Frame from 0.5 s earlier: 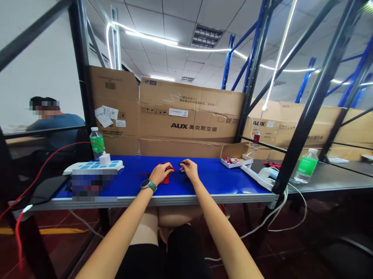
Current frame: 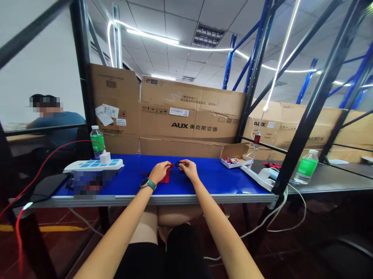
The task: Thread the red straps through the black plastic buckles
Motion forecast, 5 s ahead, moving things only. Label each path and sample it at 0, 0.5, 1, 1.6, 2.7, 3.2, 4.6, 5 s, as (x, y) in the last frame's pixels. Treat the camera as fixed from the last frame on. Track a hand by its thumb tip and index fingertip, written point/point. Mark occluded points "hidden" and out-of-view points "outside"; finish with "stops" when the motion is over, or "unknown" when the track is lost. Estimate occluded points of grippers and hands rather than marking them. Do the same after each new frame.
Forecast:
left hand: (169, 166)/(172, 167) (172, 169)/(174, 171) (171, 169)/(173, 170) (175, 174)/(175, 169) (173, 169)/(176, 165) (169, 164)/(172, 164) (172, 167)/(174, 167) (173, 169)/(174, 169)
right hand: (179, 164)/(179, 162) (176, 168)/(175, 168) (175, 168)/(173, 169) (176, 168)/(176, 170) (184, 162)/(181, 162) (176, 167)/(173, 169) (176, 169)/(175, 172) (176, 170)/(176, 173)

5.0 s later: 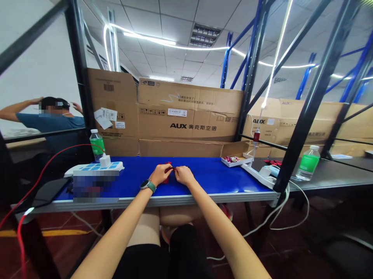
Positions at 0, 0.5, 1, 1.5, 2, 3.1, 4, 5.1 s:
right hand: (175, 170)/(176, 173) (174, 169)/(174, 171) (176, 171)/(172, 166) (175, 169)/(173, 170) (178, 163)/(180, 160) (174, 166)/(173, 165) (174, 166)/(173, 165) (175, 165)/(180, 165)

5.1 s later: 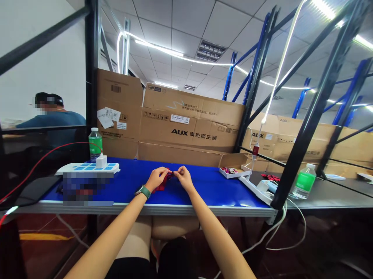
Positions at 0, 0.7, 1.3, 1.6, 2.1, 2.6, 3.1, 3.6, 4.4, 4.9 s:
red strap: (163, 186) (163, 186) (163, 186) (163, 186) (163, 186) (163, 186) (163, 186) (170, 184) (169, 186) (167, 190)
left hand: (169, 171)/(172, 173) (167, 172)/(170, 173) (167, 174)/(170, 174) (162, 172)/(166, 173) (164, 172)/(166, 173) (163, 179)/(167, 178) (164, 180)/(167, 179) (167, 180)/(170, 181) (169, 174)/(170, 174) (163, 169)/(164, 168)
right hand: (174, 172)/(179, 172) (173, 173)/(175, 172) (175, 171)/(175, 170) (172, 175)/(174, 171) (172, 175)/(172, 171) (173, 178)/(173, 174) (175, 177)/(176, 173) (181, 179)/(179, 175) (174, 176)/(169, 173) (172, 182)/(167, 183)

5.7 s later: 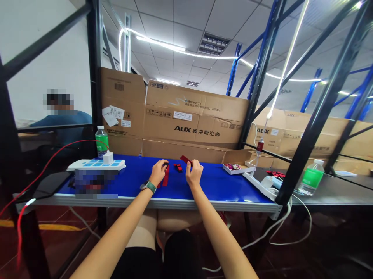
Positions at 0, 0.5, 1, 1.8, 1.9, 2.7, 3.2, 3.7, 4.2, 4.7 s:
red strap: (185, 160) (174, 169) (174, 169) (175, 170) (175, 172) (175, 172) (172, 172) (171, 169) (173, 173) (180, 177)
left hand: (165, 167)/(169, 164) (169, 168)/(173, 165) (171, 170)/(174, 168) (172, 171)/(172, 169) (172, 171)/(173, 170) (175, 174)/(173, 172) (173, 170)/(172, 172) (166, 166)/(167, 167) (163, 167)/(164, 166) (173, 176)/(175, 176)
right hand: (190, 164)/(188, 165) (180, 168)/(179, 168) (178, 170)/(176, 173) (179, 169)/(177, 168) (178, 169)/(177, 169) (175, 171)/(178, 172) (171, 175)/(174, 169) (178, 170)/(174, 170) (181, 170)/(179, 169) (189, 175)/(188, 173)

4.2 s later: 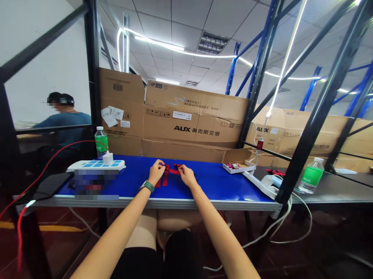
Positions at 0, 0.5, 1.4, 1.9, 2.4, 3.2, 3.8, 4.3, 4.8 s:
red strap: (173, 172) (180, 176) (177, 177) (177, 171) (176, 169) (173, 168) (174, 171) stops
left hand: (164, 167)/(164, 166) (173, 175)/(175, 176) (175, 178)/(176, 177) (174, 171)/(174, 174) (172, 170)/(174, 171) (171, 168)/(172, 171) (172, 170)/(172, 174) stops
right hand: (181, 169)/(179, 169) (189, 174)/(188, 172) (195, 174)/(197, 172) (186, 165)/(184, 163) (182, 166)/(181, 165) (177, 170)/(176, 169) (176, 172)/(175, 172) (176, 171)/(175, 172) (174, 174)/(176, 173)

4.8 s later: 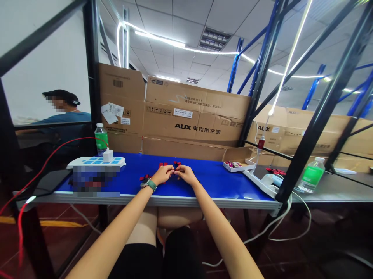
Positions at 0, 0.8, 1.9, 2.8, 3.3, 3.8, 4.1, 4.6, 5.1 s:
left hand: (173, 171)/(173, 174) (177, 177)/(176, 169) (173, 168)/(174, 168) (174, 170)/(175, 171) (175, 170)/(177, 170) (172, 166)/(174, 167) (173, 168)/(175, 168) (172, 167)/(176, 168) (175, 168)/(177, 168)
right hand: (174, 172)/(176, 171) (184, 167)/(186, 168) (177, 168)/(175, 168) (178, 171)/(176, 173) (179, 170)/(177, 171) (176, 169)/(176, 169) (177, 169)/(177, 171) (179, 168)/(175, 168) (178, 164)/(180, 160)

